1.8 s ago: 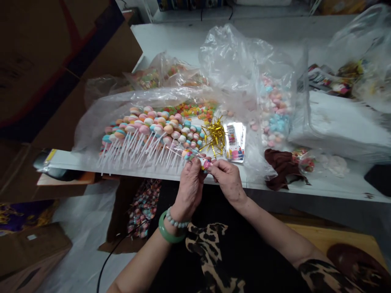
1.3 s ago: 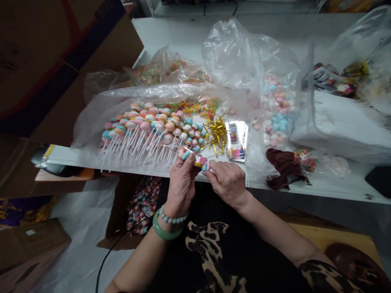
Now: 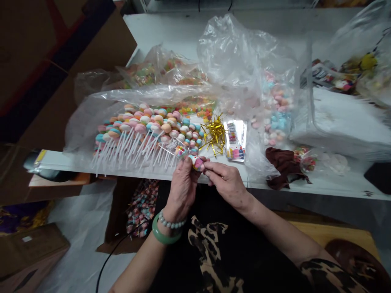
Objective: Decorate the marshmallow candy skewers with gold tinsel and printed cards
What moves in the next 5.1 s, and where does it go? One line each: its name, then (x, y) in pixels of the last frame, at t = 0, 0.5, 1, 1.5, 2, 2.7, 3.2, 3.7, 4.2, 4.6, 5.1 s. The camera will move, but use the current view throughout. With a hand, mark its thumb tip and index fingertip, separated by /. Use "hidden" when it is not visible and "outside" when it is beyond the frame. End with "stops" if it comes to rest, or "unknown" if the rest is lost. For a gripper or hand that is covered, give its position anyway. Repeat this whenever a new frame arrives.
pastel marshmallow skewer: (190, 159) (190, 155) (184, 151) (187, 150) (191, 155) (170, 159) (182, 155) (173, 159) (181, 160) (193, 163) (199, 158)
clear printed candy sleeve: (186, 155) (189, 154) (183, 151) (186, 149) (191, 155) (170, 159) (182, 155) (173, 159) (181, 160) (193, 163) (199, 158)
gold twist tie: hidden hidden hidden hidden hidden hidden hidden hidden hidden (218, 147) (231, 144)
left hand: (191, 156)/(198, 159) (200, 160)/(209, 162) (200, 158)/(199, 155) (200, 162)/(203, 169) (204, 162)/(203, 162) (201, 162)/(204, 157) (196, 164)/(203, 176) (205, 168)/(209, 164) (197, 173)/(198, 183) (199, 178)/(199, 185) (202, 172)/(201, 179)
right hand: (207, 170)/(201, 170) (205, 172)/(204, 178) (209, 172)/(207, 179) (213, 171)/(212, 178) (213, 172)/(212, 179) (205, 169)/(201, 169) (199, 179)/(203, 187) (200, 176)/(198, 181) (210, 165)/(205, 168) (217, 156)/(214, 156) (229, 144)/(233, 141)

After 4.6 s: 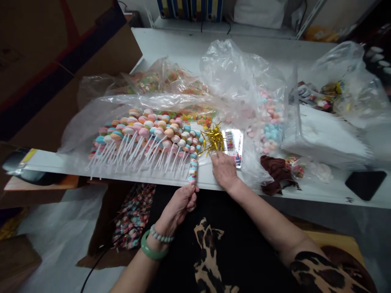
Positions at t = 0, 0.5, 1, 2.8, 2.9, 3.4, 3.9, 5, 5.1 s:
pastel marshmallow skewer: (193, 168) (199, 163) (207, 152) (223, 204) (219, 221) (179, 171) (191, 195) hidden hidden
clear printed candy sleeve: (193, 168) (199, 163) (207, 152) (222, 204) (218, 220) (179, 171) (191, 195) hidden hidden
gold twist tie: (217, 154) (230, 150) (210, 163) (202, 204) (197, 213) (180, 184) (185, 198) hidden hidden
left hand: (198, 183)/(198, 190) (202, 176)/(201, 184) (211, 163)/(209, 170) (208, 205)/(202, 212) (201, 212)/(194, 216) (180, 190)/(185, 184) (186, 208)/(191, 200) (210, 181)/(212, 172) (215, 179)/(218, 175)
right hand: (216, 162)/(213, 162) (229, 150)/(232, 148) (214, 167)/(212, 167) (207, 209)/(209, 208) (203, 216)/(205, 224) (178, 185)/(184, 195) (183, 205)/(189, 206) (247, 151)/(244, 152) (254, 149)/(249, 150)

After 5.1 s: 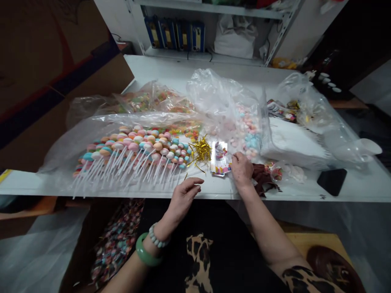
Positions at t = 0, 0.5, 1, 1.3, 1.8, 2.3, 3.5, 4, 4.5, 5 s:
clear printed candy sleeve: (221, 157) (200, 178) (156, 175) (151, 176) (147, 173) (137, 174) (103, 177) (124, 169) (135, 168) (141, 170)
pastel marshmallow skewer: hidden hidden hidden hidden hidden hidden (169, 166) (164, 175) (167, 179) (165, 179)
left hand: (202, 186)/(204, 183) (200, 172)/(202, 171) (145, 167)/(151, 166) (140, 169)/(140, 173) (151, 173)/(150, 181) (137, 176)/(147, 179) (111, 168)/(107, 166) (126, 163)/(127, 154) (141, 166)/(142, 165) (151, 171)/(154, 172)
right hand: (236, 157)/(233, 158) (203, 171)/(206, 180) (161, 175)/(167, 177) (155, 170)/(162, 178) (152, 180)/(168, 189) (142, 178)/(154, 189) (190, 183)/(190, 187) (196, 188)/(193, 194) (195, 190)/(190, 194) (191, 193)/(186, 197)

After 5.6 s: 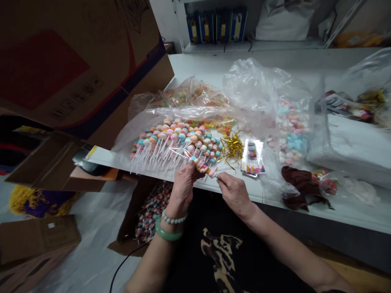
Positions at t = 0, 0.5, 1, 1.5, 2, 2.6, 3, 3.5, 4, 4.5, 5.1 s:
clear printed candy sleeve: (187, 157) (195, 159) (200, 164) (198, 164) (200, 164) (201, 167) (202, 167) (202, 166) (201, 161) (200, 162) (198, 166)
left hand: (195, 160)/(201, 166) (207, 163)/(211, 168) (211, 165)/(215, 170) (199, 158)/(198, 156) (198, 159)/(199, 158) (199, 162)/(201, 167) (214, 168)/(213, 170) (211, 166)/(212, 168) (207, 162)/(209, 165) (214, 166)/(214, 171) (206, 162)/(205, 162)
right hand: (221, 180)/(216, 183) (211, 173)/(212, 172) (216, 170)/(214, 171) (214, 173)/(213, 174) (215, 170)/(216, 173) (215, 172)/(216, 175) (219, 173)/(217, 176) (222, 172)/(220, 176) (219, 175)/(216, 171) (216, 175)/(213, 179) (219, 174)/(216, 178)

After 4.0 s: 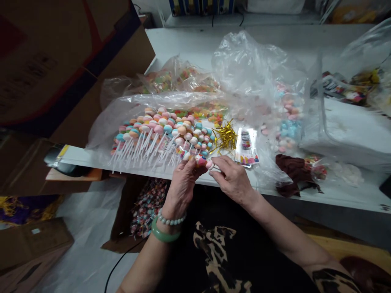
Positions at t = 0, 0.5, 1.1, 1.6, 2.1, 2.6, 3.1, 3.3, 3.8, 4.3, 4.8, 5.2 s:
clear printed candy sleeve: (190, 155) (190, 157) (187, 162) (183, 161) (185, 157) (197, 153) (201, 155) (190, 153) (179, 167) (205, 169) (198, 166) (209, 162)
pastel marshmallow skewer: (196, 160) (193, 159) (192, 164) (189, 164) (190, 161) (198, 155) (202, 156) (190, 153) (179, 167) (205, 169) (198, 166) (209, 162)
gold twist tie: hidden hidden hidden hidden hidden hidden hidden hidden hidden hidden (211, 155) (211, 170)
left hand: (197, 156)/(200, 160) (205, 161)/(206, 165) (196, 157)/(194, 157) (180, 150)/(186, 148) (194, 153)/(194, 152) (214, 162)/(213, 160) (221, 168)/(220, 161) (206, 162)/(205, 167) (211, 171)/(213, 162) (205, 187)/(205, 194) (192, 179)/(191, 189) (210, 171)/(204, 182)
right hand: (212, 170)/(208, 166) (208, 170)/(205, 174) (212, 169)/(208, 173) (210, 172)/(210, 177) (214, 173)/(215, 179) (215, 168)/(212, 173) (223, 174)/(211, 169) (216, 178)/(206, 175) (206, 171)/(204, 177) (204, 175)/(203, 173) (211, 163)/(210, 166) (215, 174)/(210, 176)

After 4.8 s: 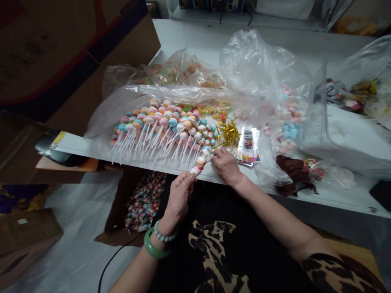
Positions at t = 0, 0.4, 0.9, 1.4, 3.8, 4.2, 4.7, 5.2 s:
clear printed candy sleeve: (202, 161) (213, 157) (218, 154) (221, 157) hidden hidden hidden hidden
pastel marshmallow skewer: (202, 161) (213, 157) (218, 154) (221, 157) hidden hidden hidden hidden
gold twist tie: (213, 152) (214, 166) (214, 169) (211, 167) hidden hidden hidden hidden
clear printed candy sleeve: (249, 145) (249, 145) (249, 145) (249, 145) (249, 145) (254, 143) (221, 169) (156, 164)
left hand: (196, 174)/(194, 184) (214, 167)/(207, 177) (216, 165)/(211, 173) (218, 167)/(211, 177) (175, 194)/(175, 189) (231, 179)/(231, 176) (222, 159)/(221, 163) (147, 146)/(151, 154)
right hand: (213, 159)/(212, 163) (218, 170)/(213, 172) (216, 173)/(218, 177) (215, 171)/(216, 170) (254, 150)/(257, 144) (271, 144)/(265, 143) (218, 160)/(222, 170) (170, 133)/(173, 138)

